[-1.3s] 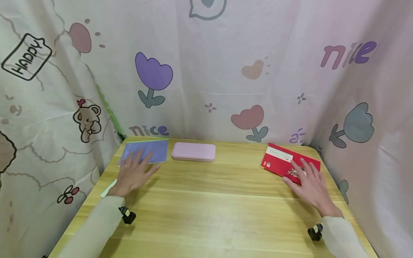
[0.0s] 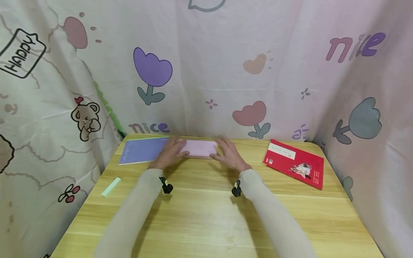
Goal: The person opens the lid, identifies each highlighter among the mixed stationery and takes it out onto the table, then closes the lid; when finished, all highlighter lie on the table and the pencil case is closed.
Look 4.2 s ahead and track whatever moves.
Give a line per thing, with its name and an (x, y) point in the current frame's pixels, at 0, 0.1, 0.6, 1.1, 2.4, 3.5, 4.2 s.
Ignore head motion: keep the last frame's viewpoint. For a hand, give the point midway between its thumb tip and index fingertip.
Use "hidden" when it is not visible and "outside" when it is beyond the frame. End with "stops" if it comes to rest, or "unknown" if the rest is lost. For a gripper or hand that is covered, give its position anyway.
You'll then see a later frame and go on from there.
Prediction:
pink pencil case: (197, 149) (198, 149) (198, 149) (201, 157) (191, 181) stops
left hand: (182, 147) (183, 147) (184, 149) (186, 157) (174, 184) (175, 183) (173, 169)
right hand: (208, 147) (207, 148) (203, 152) (207, 159) (202, 188) (197, 185) (215, 183)

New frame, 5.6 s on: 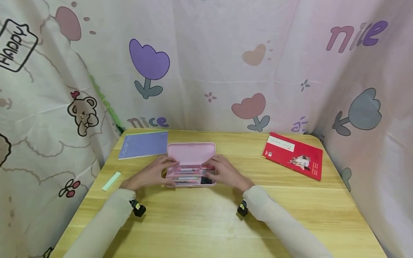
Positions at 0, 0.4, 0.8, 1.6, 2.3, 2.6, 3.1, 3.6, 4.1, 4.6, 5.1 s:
pink highlighter: (187, 169) (187, 169) (186, 169) (189, 167) (234, 161) stops
right hand: (199, 171) (193, 174) (191, 174) (196, 166) (242, 162) (244, 164) (244, 165) (243, 164) (209, 164) (193, 174) (190, 176)

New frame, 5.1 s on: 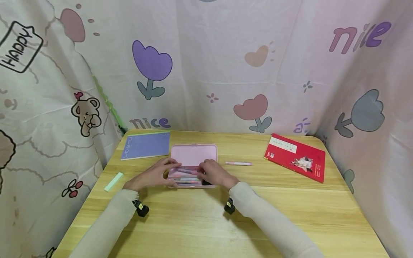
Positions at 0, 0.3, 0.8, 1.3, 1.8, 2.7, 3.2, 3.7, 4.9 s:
purple highlighter: (188, 172) (188, 172) (211, 165) (235, 168) (238, 170) stops
right hand: (192, 176) (193, 175) (219, 167) (243, 171) (246, 172) (246, 173) (241, 167) (204, 172) (190, 187)

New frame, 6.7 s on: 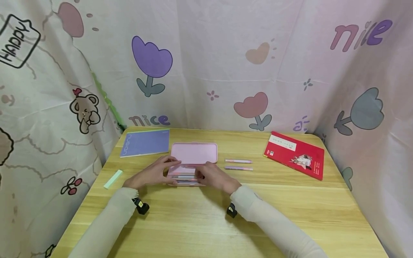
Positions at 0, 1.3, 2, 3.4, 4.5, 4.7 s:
orange highlighter: (185, 174) (188, 176) (226, 166) (239, 175) stops
right hand: (191, 180) (191, 184) (229, 170) (245, 179) (222, 172) (206, 176)

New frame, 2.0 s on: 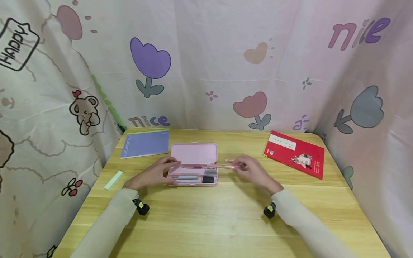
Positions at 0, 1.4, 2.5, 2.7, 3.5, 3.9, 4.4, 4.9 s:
orange highlighter: (224, 166) (238, 175) stops
blue highlighter: (187, 181) (187, 181) (187, 181) (187, 181) (187, 181) (186, 180) (211, 174) (237, 180)
right hand: (228, 170) (245, 179) (222, 172) (205, 176) (192, 185) (191, 183) (217, 177) (242, 183)

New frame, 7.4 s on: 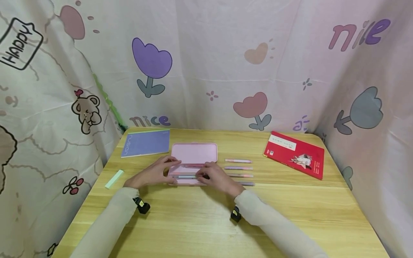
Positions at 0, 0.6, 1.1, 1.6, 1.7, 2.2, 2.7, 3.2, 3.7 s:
pale green highlighter: (185, 176) (185, 177) (186, 179) (192, 175) (195, 172) (223, 174) (237, 189) (239, 191) (239, 192)
right hand: (192, 179) (190, 182) (190, 182) (198, 175) (202, 173) (232, 177) (246, 192) stops

